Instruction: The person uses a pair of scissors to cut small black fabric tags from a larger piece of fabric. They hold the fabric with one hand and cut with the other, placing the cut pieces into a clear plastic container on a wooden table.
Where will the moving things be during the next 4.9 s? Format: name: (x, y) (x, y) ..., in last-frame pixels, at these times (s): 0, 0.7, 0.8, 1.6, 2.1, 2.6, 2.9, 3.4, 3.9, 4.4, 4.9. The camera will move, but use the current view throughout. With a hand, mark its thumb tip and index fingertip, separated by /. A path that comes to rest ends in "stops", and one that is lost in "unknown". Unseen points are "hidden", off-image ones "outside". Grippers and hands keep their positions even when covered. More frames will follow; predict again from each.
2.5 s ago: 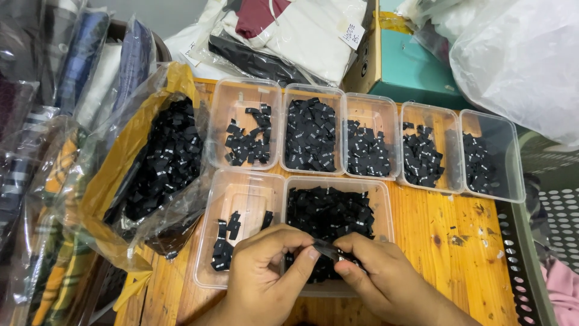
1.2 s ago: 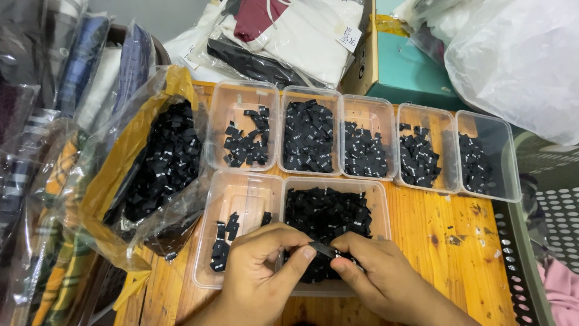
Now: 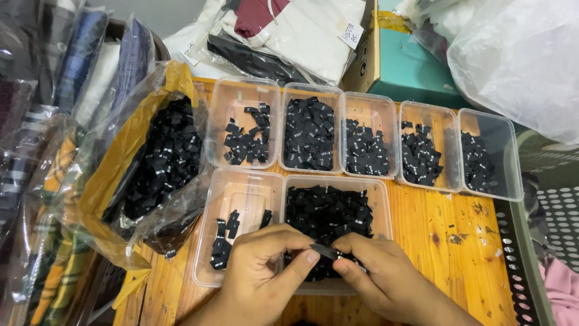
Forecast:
small thread snips: (335, 254) (366, 238) (371, 236) (380, 198) (353, 157) (404, 198) (342, 262) (327, 257) (359, 294) (393, 239) (372, 236)
small black fabric tag: hidden hidden hidden hidden hidden hidden hidden hidden (329, 251) (321, 238) (330, 243)
left hand: (315, 250)/(319, 250) (321, 253)/(315, 214) (321, 253)/(315, 220) (313, 243)/(312, 226) (292, 230)/(290, 209) (290, 226)/(291, 210) (282, 221)/(283, 212) (280, 224)/(282, 212) (325, 253)/(324, 233) (313, 243)/(311, 221) (310, 243)/(320, 232)
right hand: (338, 265)/(331, 260) (344, 238)/(338, 238) (346, 236)/(341, 235) (360, 211)/(359, 213) (348, 159)/(346, 165) (391, 196)/(375, 188) (350, 249)/(322, 237) (342, 249)/(323, 237) (340, 247)/(339, 244) (359, 231)/(350, 222) (338, 241)/(340, 243)

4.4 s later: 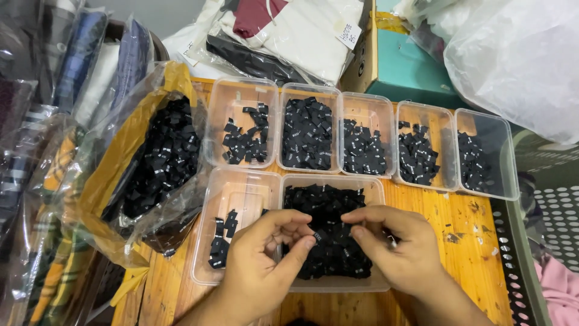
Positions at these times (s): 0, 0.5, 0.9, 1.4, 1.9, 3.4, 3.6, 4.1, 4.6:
small thread snips: (389, 237) (369, 235) (369, 230) (381, 219) (410, 198) (368, 256) (365, 262) (378, 246) (368, 245)
small black fabric tag: (318, 236) (327, 242) (333, 240) (344, 215) (368, 197) hidden hidden hidden hidden
small black fabric tag: hidden hidden hidden hidden hidden hidden hidden (341, 242) (326, 244)
left hand: (310, 241)/(308, 220) (307, 241)/(316, 230) (301, 247)/(332, 240) (301, 240)/(317, 225) (298, 239)/(314, 227) (281, 221)/(287, 211) (281, 224)/(289, 212) (288, 229)/(296, 219) (332, 263)/(324, 248)
right hand: (355, 229)/(347, 221) (335, 240)/(337, 242) (336, 238)/(340, 245) (348, 216)/(344, 214) (374, 201)/(375, 201) (378, 254)/(347, 240) (381, 260)/(356, 254) (340, 248)/(343, 247) (326, 250)/(333, 255)

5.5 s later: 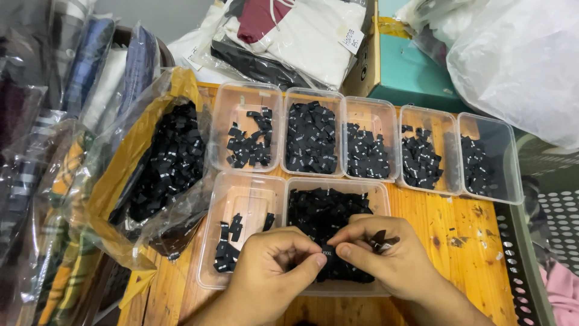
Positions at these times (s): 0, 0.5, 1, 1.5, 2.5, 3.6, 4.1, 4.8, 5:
small thread snips: (381, 242) (367, 237) (370, 245) (337, 244) (331, 253) (354, 240) (356, 242) (351, 244) (350, 245)
small black fabric tag: (328, 250) (324, 254) (326, 250) (315, 242) (312, 245) (321, 243) (324, 255) stops
left hand: (326, 256)/(324, 260) (323, 259)/(319, 266) (329, 262)/(324, 245) (309, 243)/(310, 247) (308, 246)/(310, 248) (315, 245)/(320, 235) (323, 259)/(323, 229) (313, 253)/(308, 217) (318, 255)/(311, 220)
right hand: (337, 247)/(330, 244) (339, 247)/(329, 239) (333, 250)/(333, 252) (341, 256)/(323, 234) (329, 265)/(323, 249) (355, 246)/(334, 240) (329, 254)/(332, 252) (324, 257)/(325, 249) (324, 257)/(329, 260)

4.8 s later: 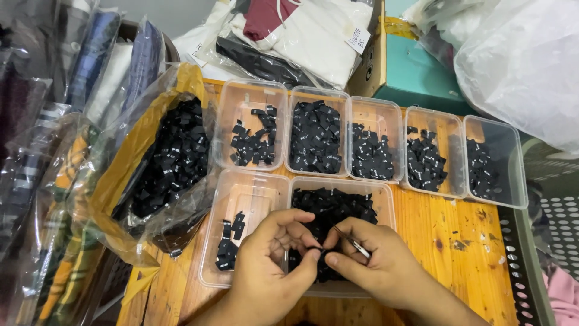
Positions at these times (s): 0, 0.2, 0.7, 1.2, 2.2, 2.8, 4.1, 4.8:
small thread snips: (356, 245) (354, 245) (358, 239) (364, 240) (362, 235) (377, 161) (349, 253) (379, 225)
small black fabric tag: (323, 254) (324, 254) (326, 246) (327, 256) (329, 254) (354, 161) hidden hidden
left hand: (318, 252)/(313, 217) (323, 255)/(316, 219) (324, 249)/(322, 247) (323, 259)/(319, 261) (324, 260)/(321, 232) (300, 238)/(306, 229) (290, 229)/(288, 215) (327, 262)/(325, 225)
right hand: (328, 257)/(329, 250) (327, 257)/(333, 260) (332, 251)/(336, 253) (337, 254)/(335, 251) (334, 247)/(337, 251) (359, 161)/(362, 160) (355, 262)/(355, 248) (342, 239)/(340, 243)

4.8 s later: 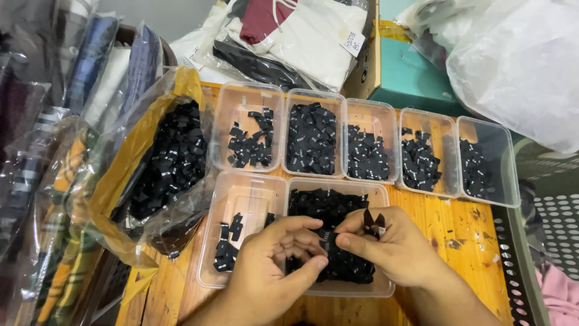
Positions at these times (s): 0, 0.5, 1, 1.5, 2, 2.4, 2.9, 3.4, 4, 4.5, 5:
small thread snips: (375, 225) (374, 223) (371, 220) (363, 159) (358, 212) (326, 247) (350, 225) (353, 227) (355, 233) stops
small black fabric tag: (328, 239) (325, 239) (324, 236) (339, 160) hidden hidden hidden hidden hidden hidden hidden
left hand: (323, 261)/(321, 225) (316, 252)/(314, 223) (309, 248)/(312, 225) (288, 233)/(291, 220) (282, 229)/(280, 217) (285, 229)/(283, 217) (310, 240)/(314, 231) (305, 236)/(305, 224) (305, 237)/(300, 232) (312, 250)/(303, 249) (319, 253)/(317, 251)
right hand: (338, 239)/(336, 242) (337, 239)/(332, 235) (335, 234)/(331, 234) (343, 160)/(343, 162) (334, 219)/(321, 206) (333, 249)/(312, 232) (323, 240)/(321, 244) (323, 242)/(323, 246) (316, 241)/(317, 243) (325, 238)/(318, 233) (322, 243)/(320, 242)

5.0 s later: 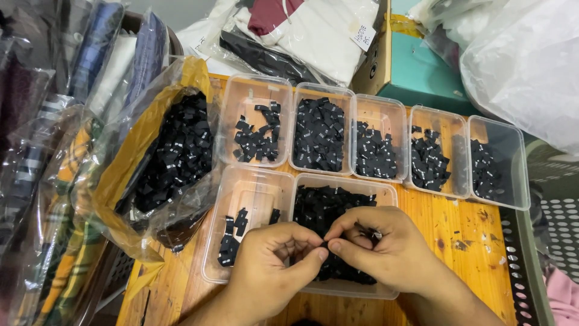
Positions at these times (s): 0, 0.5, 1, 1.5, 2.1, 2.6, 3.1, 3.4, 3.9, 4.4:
small thread snips: (368, 233) (365, 231) (361, 239) (364, 239) (362, 231) (335, 236) (325, 235) stops
small black fabric tag: (325, 245) (323, 239) (329, 258) (327, 257) (323, 237) (311, 228) stops
left hand: (327, 252)/(326, 250) (321, 244)/(319, 240) (327, 263)/(326, 263) (323, 257)/(321, 259) (322, 244)/(318, 239) (308, 235)/(306, 227) (304, 232)/(304, 232) stops
right hand: (331, 241)/(328, 241) (328, 241)/(329, 239) (335, 254)/(336, 259) (334, 255)/(331, 255) (331, 239)/(328, 235) (333, 248)/(318, 236) (331, 248)/(321, 250) (326, 248)/(322, 253) stops

